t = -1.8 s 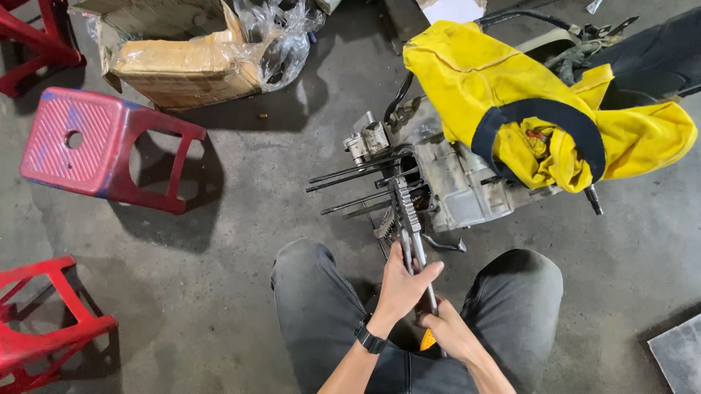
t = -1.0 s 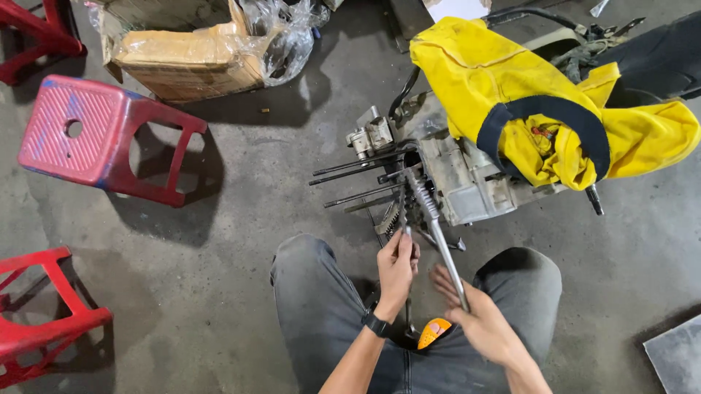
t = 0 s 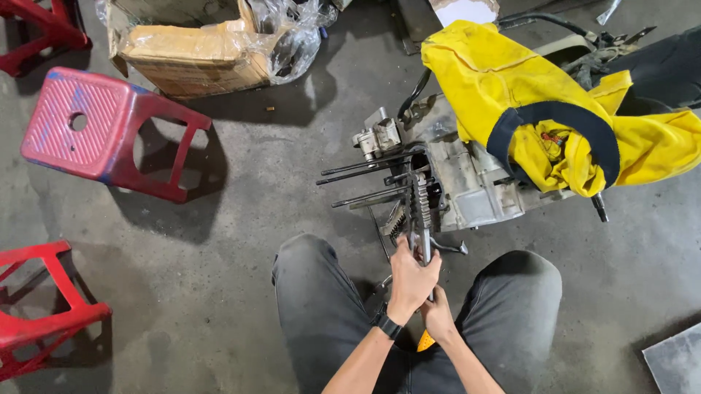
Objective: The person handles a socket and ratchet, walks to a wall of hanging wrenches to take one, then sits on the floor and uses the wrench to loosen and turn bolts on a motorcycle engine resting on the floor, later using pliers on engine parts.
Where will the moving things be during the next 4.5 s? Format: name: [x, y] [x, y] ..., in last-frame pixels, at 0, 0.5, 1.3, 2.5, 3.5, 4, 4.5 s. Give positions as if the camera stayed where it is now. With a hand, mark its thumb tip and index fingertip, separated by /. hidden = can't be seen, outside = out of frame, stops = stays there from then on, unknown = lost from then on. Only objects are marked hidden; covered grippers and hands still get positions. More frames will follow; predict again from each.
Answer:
long metal pliers with ridged jaws: [424, 245] [424, 246] [443, 246] [452, 246] [363, 258] [325, 258] [379, 240]
left hand: [438, 251]/[420, 246] [435, 263]/[423, 261] [476, 278]/[459, 274] [479, 274]/[465, 264] [352, 258]/[357, 252] [314, 272]/[313, 271] [359, 221]/[365, 193]
right hand: [417, 295]/[420, 280] [422, 301]/[417, 282] [462, 328]/[459, 329] [469, 328]/[458, 319] [423, 310]/[400, 296] [355, 258]/[357, 253] [404, 225]/[406, 202]

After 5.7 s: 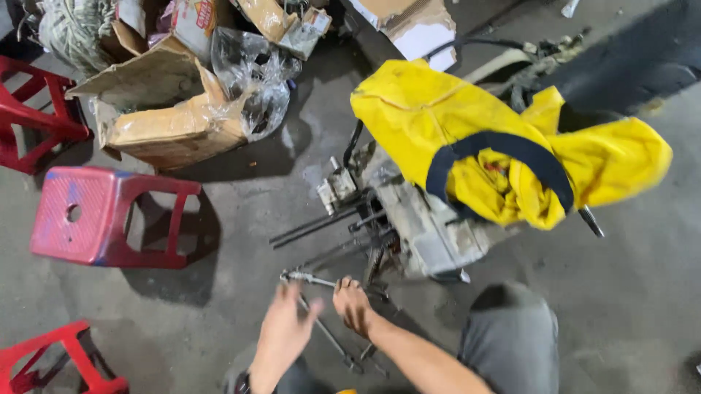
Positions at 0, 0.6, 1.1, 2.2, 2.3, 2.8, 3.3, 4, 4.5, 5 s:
long metal pliers with ridged jaws: [324, 293] [323, 294] outside [389, 307] [388, 308] [373, 296] [400, 328] [389, 317] [404, 325] [407, 326]
left hand: [309, 301]/[290, 280] [287, 295]/[286, 278] [291, 329]/[319, 309] [370, 285]/[381, 282] [367, 282]/[381, 279] [379, 317]/[356, 281] [384, 307]/[383, 318] [387, 308]/[378, 307] [395, 304]/[386, 302] [392, 296]/[383, 301]
right hand: [346, 305]/[343, 286] [335, 300]/[337, 295] outside [393, 345]/[406, 322] [392, 338]/[406, 319] [380, 331]/[376, 310] [413, 373]/[413, 379] [400, 359]/[401, 363] [411, 367]/[416, 372] [412, 361]/[426, 366]

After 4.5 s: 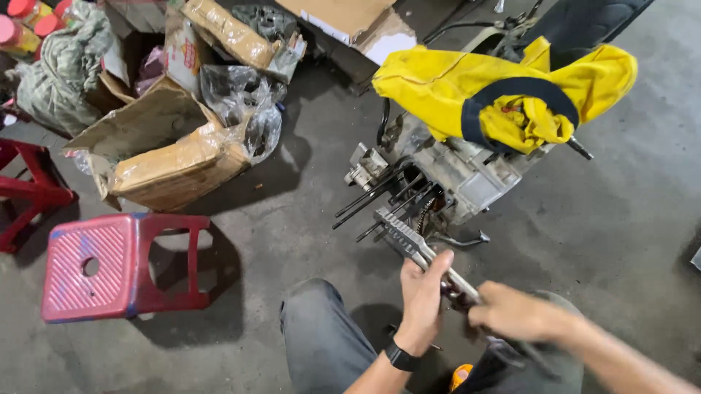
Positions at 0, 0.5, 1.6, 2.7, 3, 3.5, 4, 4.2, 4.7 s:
long metal pliers with ridged jaws: [451, 279] [455, 279] [457, 273] [432, 283] [450, 280] [466, 277] [432, 275] [463, 274] [455, 276]
left hand: [444, 254]/[434, 259] [438, 250]/[431, 260] [449, 254]/[443, 263] [439, 256]/[428, 256] [445, 250]/[433, 252] [444, 238]/[438, 254] [437, 247]/[429, 249] [447, 241]/[445, 253] [448, 246]/[441, 256]
right hand: [466, 319]/[470, 325] [467, 310]/[478, 316] [463, 308]/[473, 315] [444, 308]/[447, 304] [456, 310]/[463, 313] [459, 297]/[477, 313] [438, 299]/[440, 298] [467, 297]/[478, 308] [459, 297]/[465, 306]

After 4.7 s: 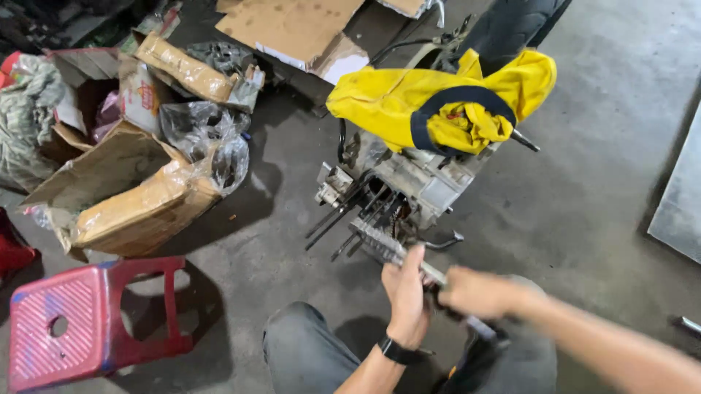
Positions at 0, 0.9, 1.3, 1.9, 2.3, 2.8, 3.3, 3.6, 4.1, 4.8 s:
long metal pliers with ridged jaws: [429, 276] [416, 272] [429, 266] [436, 259] [402, 270] [406, 269] [429, 267] [417, 268] stops
left hand: [417, 247]/[413, 258] [406, 248]/[401, 258] [410, 237]/[413, 252] [414, 234]/[416, 252] [411, 256]/[396, 253] [413, 258]/[398, 258] [418, 245]/[414, 255] [413, 246]/[408, 253] [417, 249]/[402, 254] [410, 246]/[406, 254]
right hand: [436, 296]/[443, 303] [423, 298]/[429, 303] [437, 289]/[454, 300] [443, 287]/[452, 297] [412, 303]/[405, 293] [418, 306]/[415, 305] [444, 300]/[450, 307] [440, 294]/[441, 293] [421, 299]/[417, 296] [424, 291]/[428, 291]

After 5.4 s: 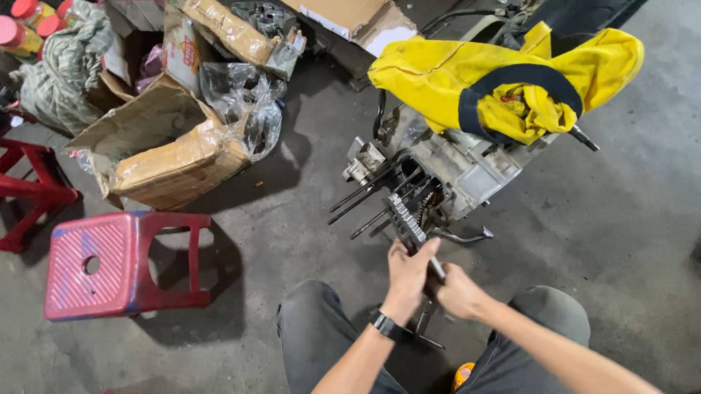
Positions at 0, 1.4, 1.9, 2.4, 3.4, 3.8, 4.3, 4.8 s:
long metal pliers with ridged jaws: [432, 263] [444, 254] [463, 244] [457, 253] [438, 253] [464, 239] [452, 244] [427, 250]
left hand: [433, 241]/[424, 245] [429, 223]/[429, 239] [433, 219]/[438, 239] [443, 223]/[440, 235] [439, 237]/[428, 236] [437, 211]/[448, 230] [438, 220]/[438, 233] [429, 230]/[424, 233]
right hand: [439, 289]/[436, 290] [449, 276]/[456, 287] [462, 270]/[470, 282] [457, 272]/[463, 282] [439, 281]/[437, 276] [463, 257]/[480, 273] [455, 266]/[457, 269] [436, 277]/[430, 272]

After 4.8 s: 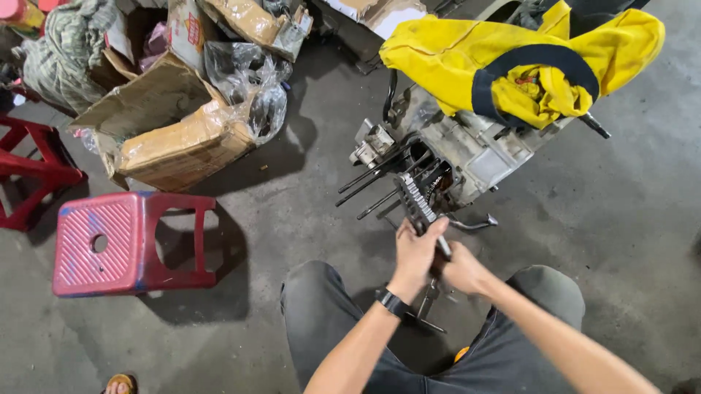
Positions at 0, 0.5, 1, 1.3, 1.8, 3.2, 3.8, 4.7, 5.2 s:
long metal pliers with ridged jaws: [438, 241] [442, 245] [466, 238] [455, 237] [447, 238] [447, 232] [446, 235] [472, 221] [487, 220]
left hand: [442, 221]/[436, 223] [448, 226]/[438, 227] [453, 215]/[452, 222] [452, 211]/[451, 221] [454, 220]/[443, 227] [438, 208]/[441, 220] [442, 212]/[441, 222] [449, 196]/[466, 208] [455, 192]/[469, 205]
right hand: [445, 268]/[439, 263] [441, 272]/[430, 262] [459, 261]/[457, 263] [457, 257]/[459, 265] [444, 259]/[445, 252] [447, 251]/[451, 261] [449, 258]/[446, 259] [471, 248]/[477, 254] [471, 233]/[480, 243]

